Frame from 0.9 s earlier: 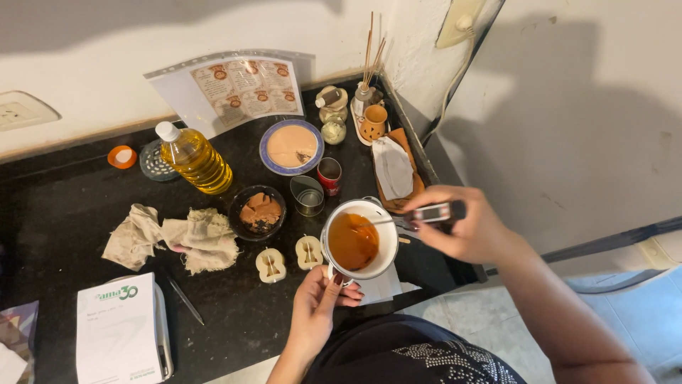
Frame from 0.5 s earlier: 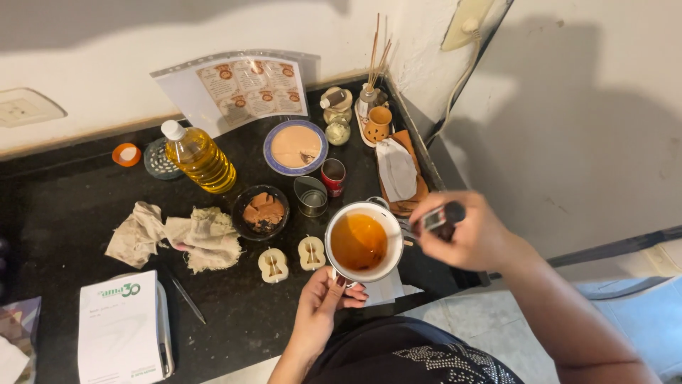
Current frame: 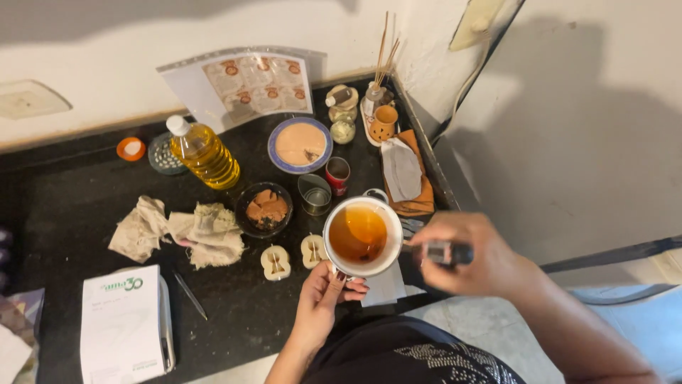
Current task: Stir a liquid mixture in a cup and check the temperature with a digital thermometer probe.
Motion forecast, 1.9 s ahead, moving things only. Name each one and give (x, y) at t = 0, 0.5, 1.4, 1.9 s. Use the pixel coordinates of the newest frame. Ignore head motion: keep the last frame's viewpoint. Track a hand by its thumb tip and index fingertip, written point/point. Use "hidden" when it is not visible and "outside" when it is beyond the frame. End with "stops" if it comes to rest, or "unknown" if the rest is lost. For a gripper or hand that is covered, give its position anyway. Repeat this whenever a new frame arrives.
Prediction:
white enamel cup: (362, 237) (368, 249) (367, 247) (371, 253)
black digital probe thermometer: (442, 252) (429, 271) (412, 281) (408, 290)
right hand: (419, 261)/(410, 243) (414, 272)/(414, 258) (405, 280)/(403, 265) (401, 289)/(400, 271)

